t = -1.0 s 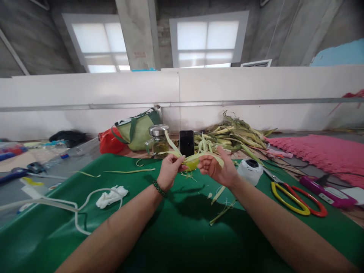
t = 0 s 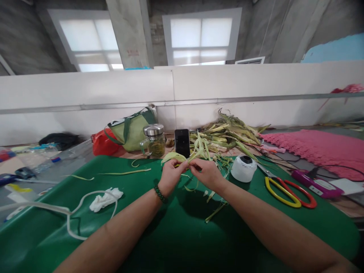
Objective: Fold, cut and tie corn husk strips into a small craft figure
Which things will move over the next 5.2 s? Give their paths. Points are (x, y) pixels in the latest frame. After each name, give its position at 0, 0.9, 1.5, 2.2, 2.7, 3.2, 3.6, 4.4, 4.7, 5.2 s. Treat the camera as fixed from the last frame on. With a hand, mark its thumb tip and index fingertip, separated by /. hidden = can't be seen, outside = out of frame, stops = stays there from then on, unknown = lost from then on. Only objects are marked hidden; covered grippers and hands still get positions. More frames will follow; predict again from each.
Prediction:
pale green folded corn husk strips: (182, 159) (188, 161) (187, 164) (188, 163) (190, 163) (191, 162) (191, 167) (189, 166) stops
left hand: (190, 162)/(187, 165) (192, 164)/(190, 164) (190, 162)/(187, 163) (197, 170)/(194, 169) (194, 164)/(191, 164) (193, 163)/(190, 168) (195, 166)/(190, 170) (191, 162)/(185, 171) stops
right hand: (190, 166)/(188, 170) (188, 164)/(189, 168) (183, 168)/(183, 167) (190, 165)/(194, 169) (194, 159)/(196, 165) (200, 155)/(201, 160) (200, 158)/(201, 155) (189, 173)/(189, 177) (189, 171)/(191, 176) (189, 172)/(194, 176)

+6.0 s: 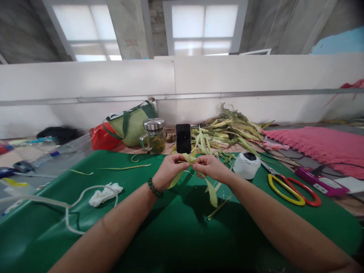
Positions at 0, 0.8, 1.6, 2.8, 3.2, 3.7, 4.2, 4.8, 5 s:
left hand: (192, 166)/(192, 162) (191, 164)/(190, 160) (193, 163)/(190, 163) (198, 163)/(197, 169) (198, 166)/(193, 167) (199, 171)/(191, 168) (188, 155)/(186, 161) (198, 160)/(197, 173) (197, 159)/(198, 169)
right hand: (191, 167)/(197, 170) (191, 165)/(194, 169) (193, 161)/(196, 166) (193, 167)/(190, 158) (191, 166)/(192, 167) (193, 174)/(194, 172) (194, 163)/(200, 166) (193, 161)/(198, 167) (193, 160)/(199, 167)

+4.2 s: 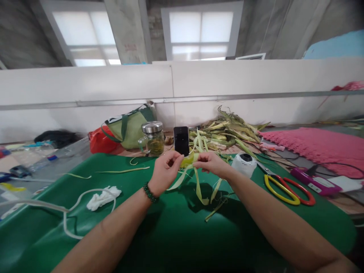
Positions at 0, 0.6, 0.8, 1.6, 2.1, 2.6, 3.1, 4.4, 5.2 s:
pale green folded corn husk strips: (192, 167) (191, 164) (190, 165) (188, 163) (189, 160) (198, 176) (199, 176) (183, 163) (184, 164)
left hand: (185, 157)/(184, 163) (195, 162)/(194, 175) (194, 161)/(195, 171) (197, 166)/(191, 173) (194, 162)/(191, 173) (198, 172)/(195, 181) (198, 177)/(197, 188) (183, 157)/(183, 165) (189, 164)/(193, 164)
right hand: (191, 165)/(197, 168) (190, 163)/(195, 169) (190, 162)/(196, 169) (189, 162)/(194, 166) (191, 160)/(194, 163) (200, 148)/(201, 158) (188, 165)/(192, 169) (191, 172)/(181, 171) (191, 164)/(184, 160)

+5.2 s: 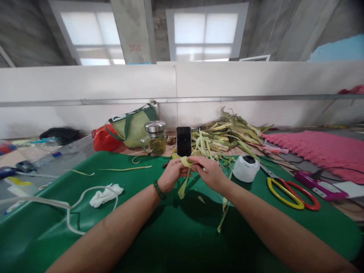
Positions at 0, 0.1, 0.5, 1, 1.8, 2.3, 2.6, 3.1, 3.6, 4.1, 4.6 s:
left hand: (192, 164)/(196, 164) (191, 169)/(198, 163) (199, 165)/(200, 165) (196, 160)/(196, 165) (198, 161)/(195, 168) (192, 158)/(189, 163) (192, 159)/(191, 161) (197, 162)/(195, 166) (199, 164)/(196, 169) (202, 169)/(198, 169) (202, 169)/(199, 171)
right hand: (194, 165)/(187, 160) (194, 165)/(191, 157) (193, 165)/(192, 154) (194, 162)/(198, 159) (197, 150)/(196, 174) (193, 165)/(193, 166) (187, 173)/(185, 177) (193, 165)/(198, 167) (194, 160)/(196, 156) (194, 160)/(199, 156) (197, 154)/(201, 155)

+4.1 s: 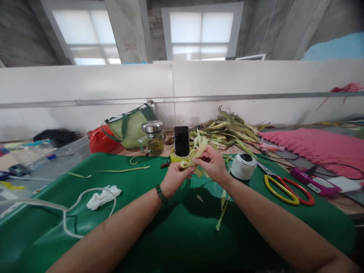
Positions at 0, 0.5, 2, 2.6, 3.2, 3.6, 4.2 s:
pale green folded corn husk strips: (191, 161) (191, 162) (188, 163) (189, 176) (187, 169) (186, 169) (188, 163)
left hand: (200, 168)/(196, 168) (200, 168)/(197, 170) (193, 165)/(191, 167) (197, 183)/(195, 183) (193, 180)/(193, 177) (191, 181)/(193, 179) (198, 172)/(196, 170)
right hand: (192, 159)/(197, 155) (195, 154)/(199, 155) (196, 168)/(189, 162) (198, 187)/(196, 191) (192, 173)/(193, 175) (192, 172)/(194, 175) (194, 161)/(194, 165)

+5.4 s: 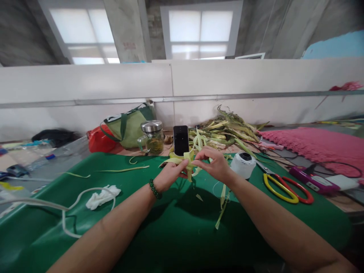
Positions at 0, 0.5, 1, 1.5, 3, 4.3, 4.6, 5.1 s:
left hand: (193, 160)/(193, 168) (194, 169)/(192, 166) (188, 156)/(186, 161) (192, 160)/(191, 161) (193, 161)/(192, 165) (195, 171)/(194, 173) (195, 171)/(193, 174) (194, 163)/(190, 170)
right hand: (192, 161)/(196, 162) (194, 167)/(191, 164) (201, 155)/(202, 154) (194, 156)/(198, 170) (191, 159)/(194, 161) (203, 178)/(192, 174) (199, 173)/(196, 175) (193, 175)/(192, 168)

